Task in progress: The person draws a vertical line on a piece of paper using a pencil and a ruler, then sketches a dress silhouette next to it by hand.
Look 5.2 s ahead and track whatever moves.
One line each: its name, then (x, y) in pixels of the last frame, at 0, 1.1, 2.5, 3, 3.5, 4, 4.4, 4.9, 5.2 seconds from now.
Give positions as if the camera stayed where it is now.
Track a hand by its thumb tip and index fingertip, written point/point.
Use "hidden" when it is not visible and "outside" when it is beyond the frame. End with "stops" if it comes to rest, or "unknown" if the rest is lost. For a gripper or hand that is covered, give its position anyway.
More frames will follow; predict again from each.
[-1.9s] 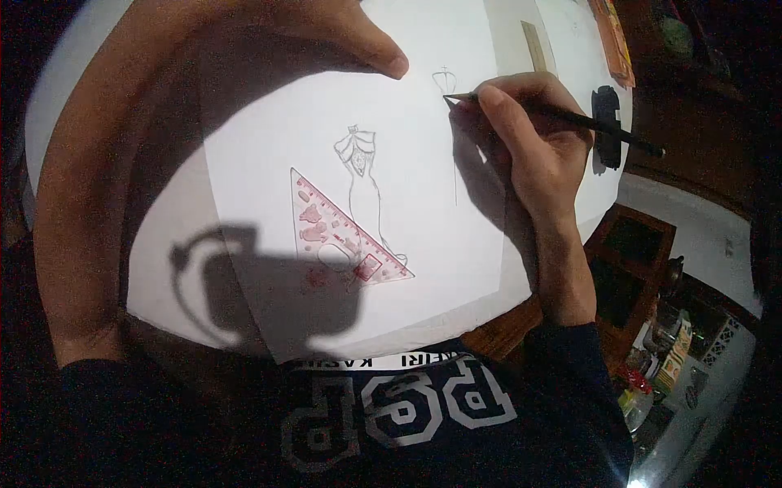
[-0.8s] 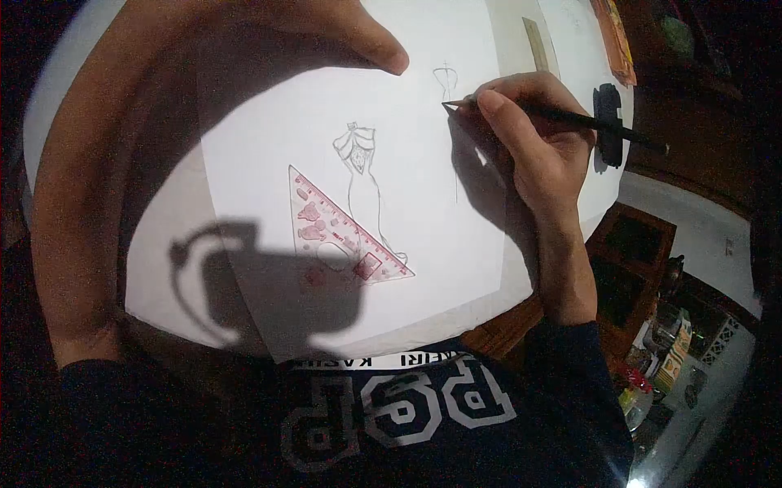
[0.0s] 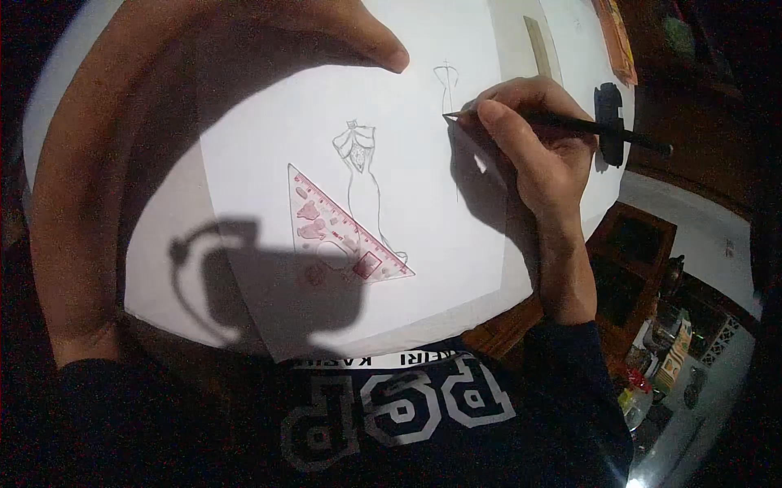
black pencil: (560, 121) (563, 133) (566, 154) (570, 157) (564, 111) stops
left hand: (388, 68)/outside (387, 63)/(313, 2) (385, 63)/(306, 7) (395, 68)/(314, 3) (395, 68)/(312, 6) (392, 66)/(311, 3) (390, 68)/(310, 3) (400, 58)/(309, 3) (399, 64)/(311, 5)
right hand: (481, 109)/(478, 106) (481, 129)/(481, 130) (486, 177)/(487, 176) (485, 168)/(492, 176) (498, 90)/(496, 90) (496, 86)/(494, 87) (494, 87)/(493, 89) (495, 87)/(495, 89) (500, 89)/(490, 87)

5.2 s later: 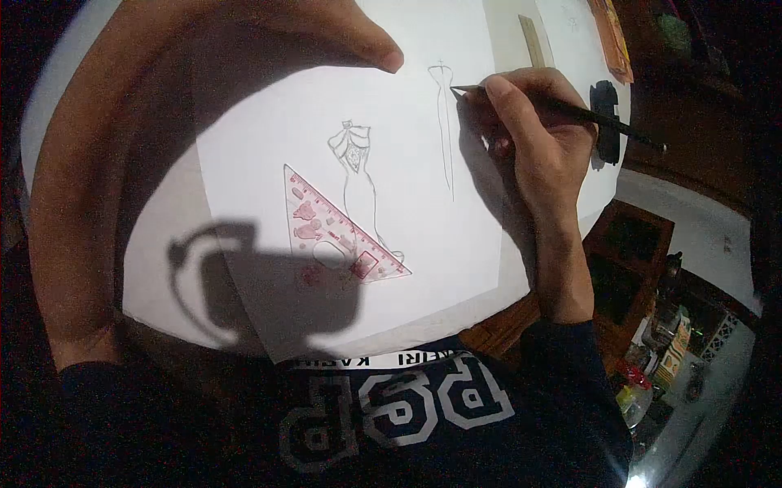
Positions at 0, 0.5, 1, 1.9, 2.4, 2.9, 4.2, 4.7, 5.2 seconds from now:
black pencil: (558, 106) (558, 106) (559, 107) (561, 108) (562, 108) (562, 108) (567, 117) (576, 112) (566, 142)
left hand: (394, 60)/(306, 2) (380, 71)/(305, 6) (378, 65)/(303, 5) (382, 65)/(304, 5) (388, 58)/(301, 4) (384, 72)/(308, 2) stops
right hand: (496, 85)/(485, 83) (495, 87)/(485, 83) (492, 88)/(485, 85) (492, 90)/(485, 89) (494, 90)/(491, 93) (493, 88)/(490, 91) (494, 105)/(493, 106) (510, 103)/(509, 109) (499, 122)/(497, 120)

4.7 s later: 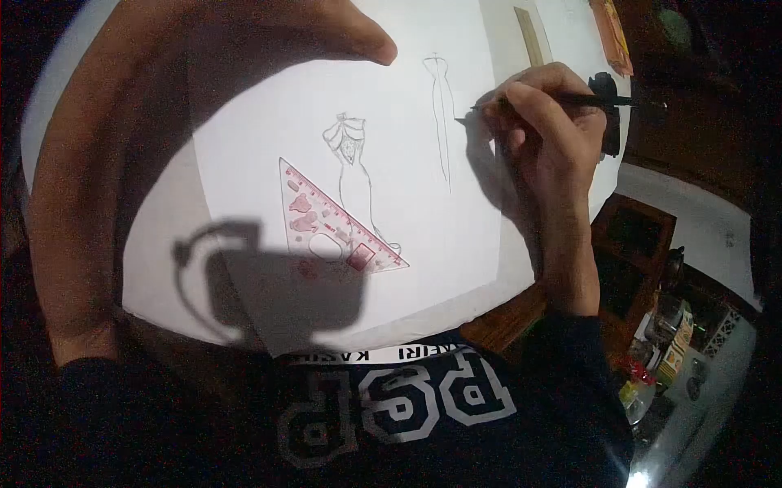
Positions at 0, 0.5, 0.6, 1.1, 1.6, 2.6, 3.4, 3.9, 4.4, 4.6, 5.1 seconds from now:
black pencil: (572, 99) (563, 128) (564, 127) (564, 127) (565, 132) (566, 133) (567, 143) (568, 147) (570, 149) (570, 139) (572, 174)
right hand: (506, 91)/(506, 98) (496, 109)/(494, 108) (500, 109)/(497, 108) (495, 111)/(493, 112) (494, 119)/(494, 123) (491, 123)/(492, 127) (491, 143)/(489, 149) (490, 151)/(489, 159) (493, 155)/(502, 165) (506, 143)/(514, 148) (501, 162)/(508, 159)

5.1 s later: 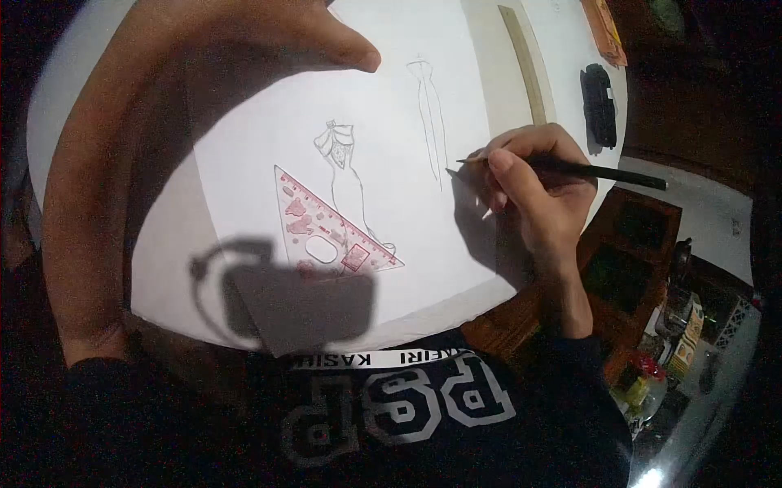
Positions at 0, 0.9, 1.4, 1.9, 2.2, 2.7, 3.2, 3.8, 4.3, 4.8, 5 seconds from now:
black pencil: (562, 166) (556, 171) (558, 170) (563, 148) (552, 162) (585, 148) (585, 157) (565, 134) (552, 118) (545, 108) (539, 109)
left hand: (362, 62)/(287, 16) (366, 62)/(293, 12) (366, 64)/(294, 13) (366, 55)/(291, 16) (365, 57)/(296, 8) (364, 51)/(308, 4) (349, 53)/outside (373, 55)/(312, 1) (375, 60)/(298, 10) stops
right hand: (490, 159)/(497, 156) (482, 163)/(488, 165) (483, 162)/(489, 165) (509, 137)/(509, 144) (484, 151)/(489, 156) (581, 135)/(577, 126) (553, 131)/(556, 121) (495, 133)/(504, 141) (489, 100)/(489, 100) (486, 94)/(488, 86) (477, 94)/(482, 88)

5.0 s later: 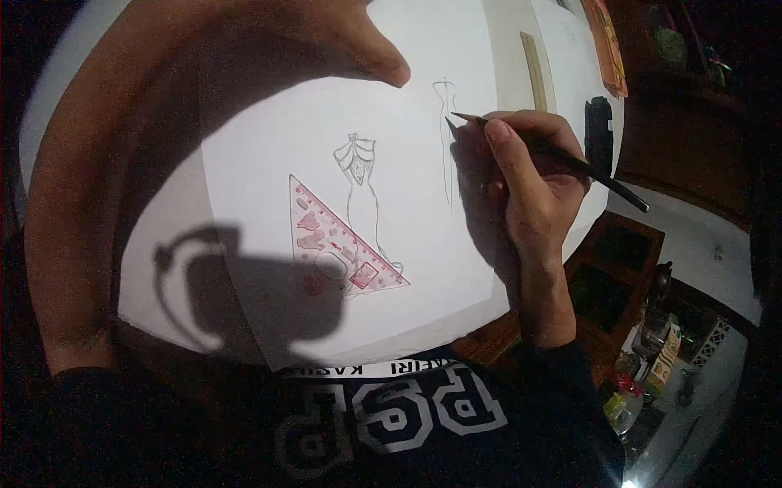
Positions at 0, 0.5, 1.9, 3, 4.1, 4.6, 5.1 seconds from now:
black pencil: (552, 149) (560, 122) (546, 120) stops
left hand: (393, 76)/(315, 12) (389, 85)/(317, 7) (383, 88)/(309, 13) (385, 82)/(302, 16) (390, 87)/(311, 12) (389, 86)/(303, 17) (382, 83)/(305, 16)
right hand: (493, 126)/(497, 120) (497, 101)/(497, 103) (476, 100)/(475, 94) (488, 98)/(490, 93) (489, 94)/(485, 89) (488, 97)/(485, 92) (486, 100)/(484, 97)

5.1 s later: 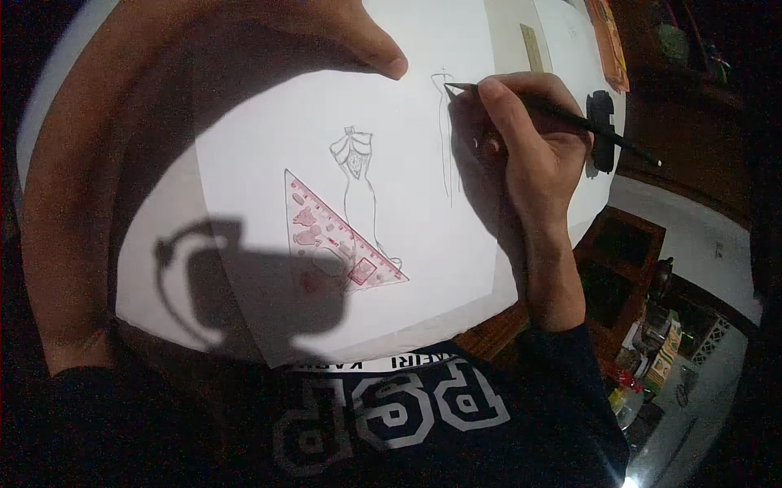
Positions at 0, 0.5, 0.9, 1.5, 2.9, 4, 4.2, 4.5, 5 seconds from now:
black pencil: (553, 110) (560, 116) (560, 111) (571, 105) (555, 117) stops
right hand: (489, 88)/(487, 85) (491, 93)/(489, 94) (497, 86)/(493, 88) (521, 82)/(520, 77) (483, 93)/(481, 88) (481, 92)/(483, 93) (484, 94)/(481, 91) stops

